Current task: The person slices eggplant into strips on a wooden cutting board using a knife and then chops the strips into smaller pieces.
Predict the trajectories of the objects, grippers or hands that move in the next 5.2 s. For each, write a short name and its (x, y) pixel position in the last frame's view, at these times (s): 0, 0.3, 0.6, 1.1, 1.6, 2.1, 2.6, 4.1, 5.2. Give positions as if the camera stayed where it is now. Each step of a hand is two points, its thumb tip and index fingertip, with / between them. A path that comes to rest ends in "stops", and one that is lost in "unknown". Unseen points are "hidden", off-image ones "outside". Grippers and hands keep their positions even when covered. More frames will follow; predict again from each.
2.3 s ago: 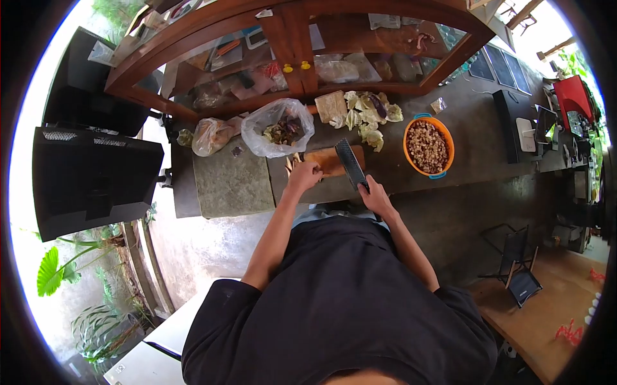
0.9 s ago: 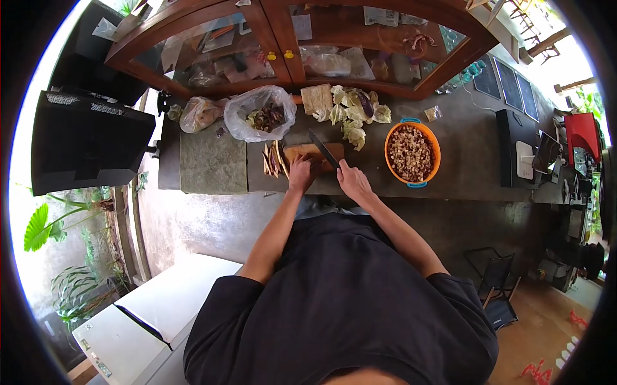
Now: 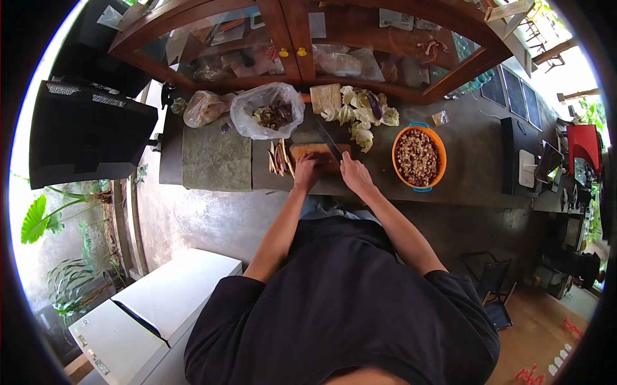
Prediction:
dark-bladed cleaver knife: (331, 143) (329, 150) (326, 150) (327, 146) (321, 143) (324, 149) (325, 144) (318, 143) (325, 145)
right hand: (342, 161)/(346, 160) (340, 168)/(344, 166) (335, 170)/(339, 167) (337, 165)/(342, 163) (331, 164)/(335, 161) (334, 168)/(338, 165) (333, 165)/(337, 163) (328, 164)/(332, 163) (333, 166)/(337, 164)

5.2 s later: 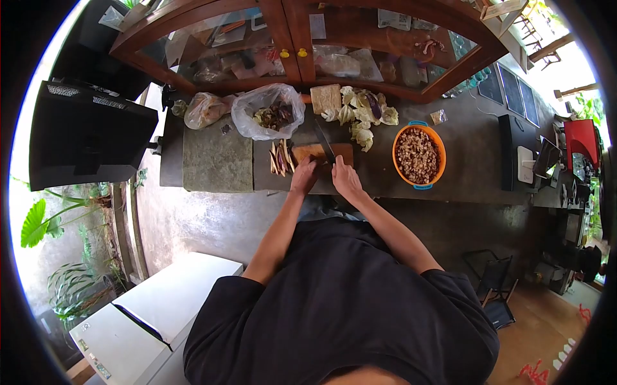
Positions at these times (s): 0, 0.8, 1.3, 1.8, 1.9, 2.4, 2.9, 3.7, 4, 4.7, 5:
dark-bladed cleaver knife: (326, 144) (322, 145) (318, 145) (327, 143) (328, 143) (322, 146) (318, 147) (333, 147) (340, 144) (321, 148) (315, 148)
purple eggplant slice: (318, 164) (317, 164) (315, 165) (318, 162) (319, 162) (315, 164) (313, 165) (325, 164) (331, 161) (286, 163) hidden
left hand: (320, 167)/(324, 162) (323, 167)/(323, 164) (319, 168)/(319, 164) (320, 166)/(319, 161) (322, 166)/(323, 161) (319, 167)/(320, 164) (314, 168)/(316, 163) (323, 169)/(322, 166) (330, 165)/(331, 163) (295, 170)/(286, 173) (295, 170)/(285, 172)
right hand: (334, 165)/(339, 163) (330, 165)/(334, 164) (327, 165)/(331, 164) (333, 164)/(338, 163) (334, 163)/(339, 162) (330, 168)/(335, 167) (325, 169)/(330, 169) (340, 168)/(345, 167) (345, 165)/(351, 164) (324, 166)/(330, 169) (318, 166)/(325, 169)

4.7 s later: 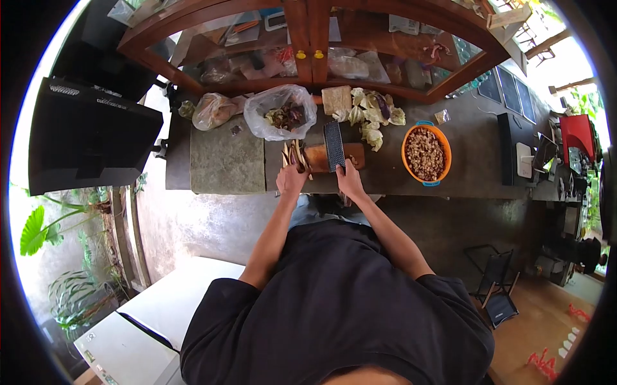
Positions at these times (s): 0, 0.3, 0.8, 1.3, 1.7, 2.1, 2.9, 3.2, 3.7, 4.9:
dark-bladed cleaver knife: (335, 148) (329, 148) (340, 146) (349, 147) (346, 150) (342, 150) (339, 146) (337, 144) (338, 145) (333, 144)
bunch of eggplant strips: hidden (299, 162) (322, 160) (330, 161) stops
left hand: (310, 170)/(300, 173) (309, 170)/(299, 172) (318, 166)/(316, 161) (329, 165)/(327, 161) (326, 161)/(328, 156) (327, 161)/(327, 161) (329, 160)/(332, 161) (327, 158)/(327, 156) (326, 160)/(327, 160) (323, 163)/(325, 162)
right hand: (338, 165)/(344, 169) (332, 166)/(339, 168) (343, 165)/(349, 165) (353, 167)/(359, 166) (352, 169)/(357, 168) (350, 171)/(354, 164) (348, 168)/(352, 161) (344, 166)/(348, 162) (346, 167)/(351, 163) (341, 166)/(345, 165)

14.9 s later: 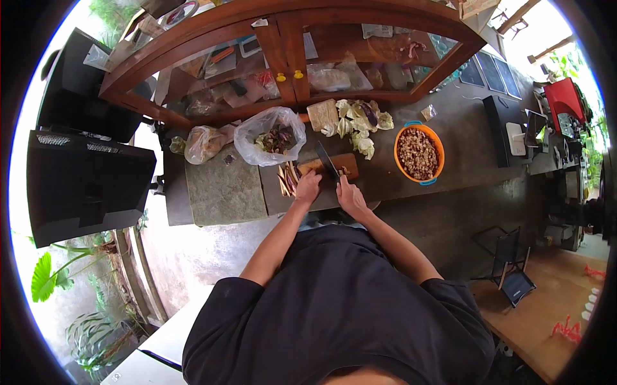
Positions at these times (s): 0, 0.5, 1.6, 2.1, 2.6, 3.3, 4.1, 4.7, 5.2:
left hand: (317, 182)/(318, 181) (318, 178)/(325, 174) (320, 179)/(323, 175) (318, 178)/(323, 174) (318, 180)/(319, 175) (314, 176)/(320, 173) (315, 183)/(315, 173) (299, 182)/(292, 180) (312, 184)/(305, 181)

